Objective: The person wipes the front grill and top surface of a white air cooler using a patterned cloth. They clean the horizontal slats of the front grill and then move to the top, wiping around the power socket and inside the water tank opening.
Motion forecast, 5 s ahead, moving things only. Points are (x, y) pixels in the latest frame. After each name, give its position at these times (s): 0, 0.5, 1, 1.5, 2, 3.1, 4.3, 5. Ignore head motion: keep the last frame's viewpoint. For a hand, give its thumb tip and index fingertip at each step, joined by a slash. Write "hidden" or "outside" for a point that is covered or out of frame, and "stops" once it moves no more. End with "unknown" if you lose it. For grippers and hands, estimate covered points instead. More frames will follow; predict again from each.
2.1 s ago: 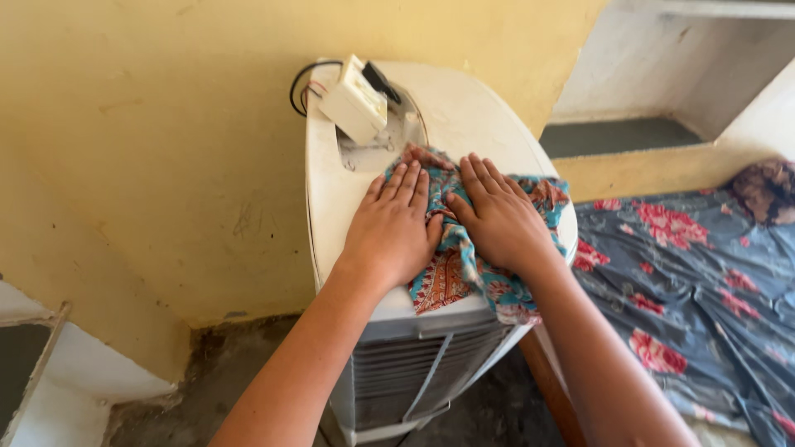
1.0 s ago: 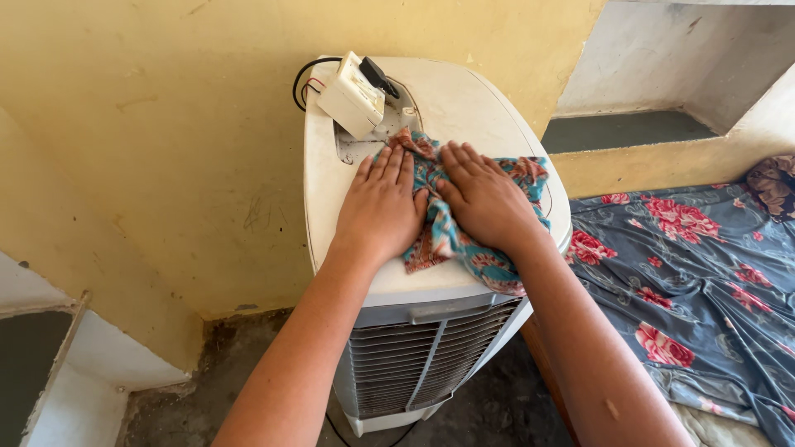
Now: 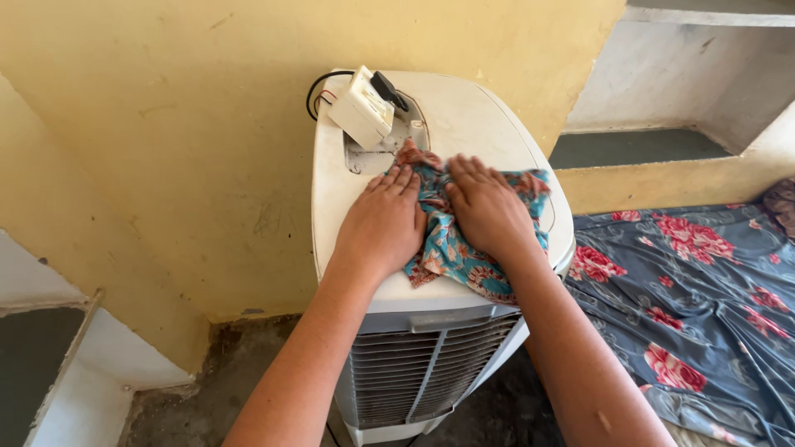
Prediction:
teal floral patterned cloth: (455, 228) (457, 227) (450, 226) (451, 226) (453, 232) (447, 220) (447, 214) (441, 222)
left hand: (420, 205)/(412, 173) (420, 201)/(410, 172) (428, 203)/(415, 172) (421, 208)/(421, 190) (428, 210)/(429, 199) (420, 201)/(422, 190) (416, 184)/(419, 173) (406, 188)/(406, 184)
right hand: (452, 184)/(453, 156) (468, 184)/(472, 156) (446, 200)/(463, 164) (452, 197)/(447, 166) (457, 197)/(447, 168) (454, 185)/(446, 167) (466, 172)/(462, 152) (456, 195)/(446, 176)

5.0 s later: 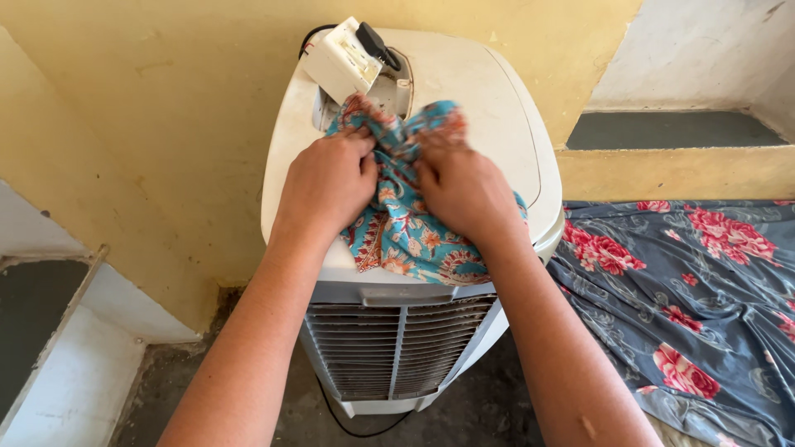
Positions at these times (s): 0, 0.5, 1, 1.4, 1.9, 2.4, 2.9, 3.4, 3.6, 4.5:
left hand: (369, 157)/(372, 153) (378, 162)/(381, 161) (379, 169)/(380, 171) (383, 178)/(397, 164) (379, 175)/(387, 165) (372, 175)/(380, 164) (367, 170)/(370, 163) (371, 158)/(367, 156) (383, 187)/(393, 175) (370, 170)/(383, 160)

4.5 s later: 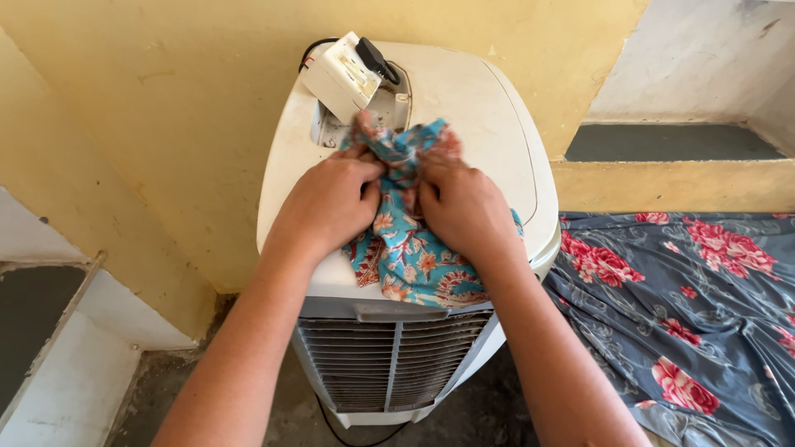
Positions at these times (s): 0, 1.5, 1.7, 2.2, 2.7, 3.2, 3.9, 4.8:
teal floral patterned cloth: (407, 217) (406, 216) (402, 215) (400, 218) (399, 210) (401, 210) (412, 220) (439, 215)
left hand: (374, 185)/(387, 175) (376, 187)/(379, 185) (373, 185)/(373, 183) (369, 187)/(371, 183) (361, 176)/(360, 177) (366, 177)/(364, 178) (376, 193)/(375, 198) (417, 211)/(406, 159)
right hand: (428, 184)/(422, 169) (418, 191)/(423, 190) (409, 194)/(405, 176) (405, 201)/(403, 182) (407, 201)/(416, 200) (408, 201)/(410, 189) (423, 193)/(418, 175) (458, 184)/(477, 157)

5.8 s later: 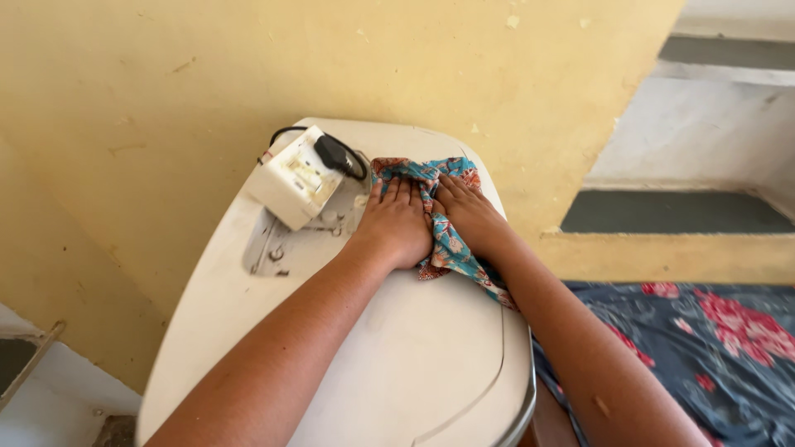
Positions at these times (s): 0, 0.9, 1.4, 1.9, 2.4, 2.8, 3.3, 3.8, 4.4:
teal floral patterned cloth: (440, 217) (406, 154) (406, 149) (414, 153) (433, 178) (437, 228) (432, 295) (440, 276) (434, 191)
left hand: (427, 211)/(412, 179) (402, 144)/(383, 129) (402, 143)/(380, 127) (414, 150)/(391, 133) (426, 176)/(406, 153) (426, 230)/(409, 195) (414, 306)/(399, 250) (423, 278)/(412, 229) (424, 189)/(413, 163)
right hand: (437, 206)/(438, 185) (405, 145)/(401, 133) (406, 141)/(399, 130) (414, 151)/(408, 139) (438, 180)/(429, 160) (446, 232)/(437, 205) (437, 304)/(448, 262) (446, 273)/(452, 240) (446, 193)/(437, 175)

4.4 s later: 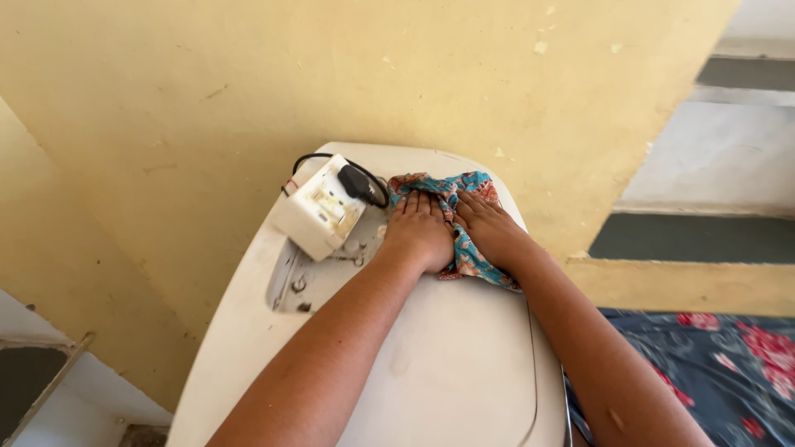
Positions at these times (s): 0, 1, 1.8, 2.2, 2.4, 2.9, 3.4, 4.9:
teal floral patterned cloth: (452, 223) (431, 174) (450, 200) (455, 271) (432, 326) (338, 376) (312, 378) (476, 404)
left hand: (443, 223)/(433, 196) (427, 172)/(408, 153) (446, 205)/(423, 181) (445, 290)/(421, 245) (421, 358)/(398, 297) (314, 400)/(293, 333) (285, 370)/(264, 313) outside/(406, 378)
right hand: (464, 224)/(455, 205) (435, 172)/(424, 161) (458, 204)/(454, 188) (464, 280)/(461, 248) (439, 335)/(447, 292) (344, 398)/(356, 336) (305, 394)/(323, 343) (494, 435)/(548, 379)

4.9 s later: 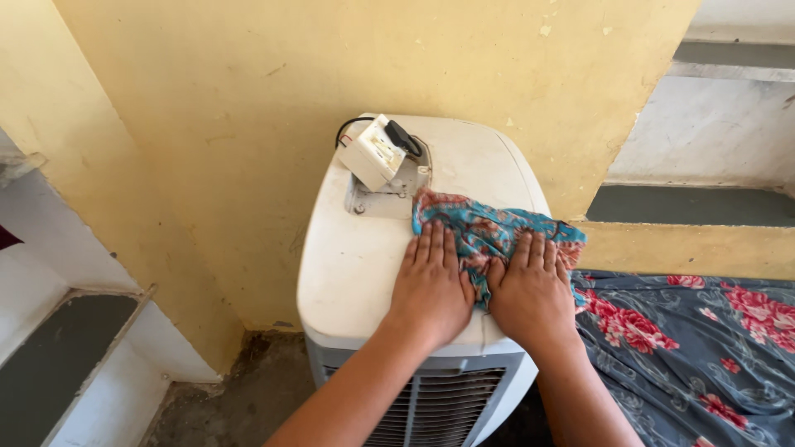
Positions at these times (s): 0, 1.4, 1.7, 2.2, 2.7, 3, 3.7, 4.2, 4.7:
teal floral patterned cloth: (487, 242) (492, 276) (478, 252) (445, 236) (448, 181) (412, 163) (421, 190) (402, 200) (391, 207)
white socket box with black plug: (373, 153) (373, 153) (373, 153) (373, 153) (387, 151) (378, 135) (359, 117) (400, 98) (409, 107)
left hand: (466, 272)/(443, 229) (478, 282)/(444, 241) (465, 237)/(430, 208) (413, 221)/(405, 215) (403, 193)/(377, 122) (383, 156)/(353, 106) (366, 134)/(318, 90) (402, 108)/(374, 63) (410, 113)/(392, 97)
right hand: (497, 261)/(531, 234) (497, 279)/(519, 244) (478, 247)/(490, 212) (449, 218)/(446, 206) (482, 133)/(471, 153) (382, 148)/(391, 153) (431, 137)/(443, 150) (395, 168)/(409, 154) (373, 172)/(375, 164)

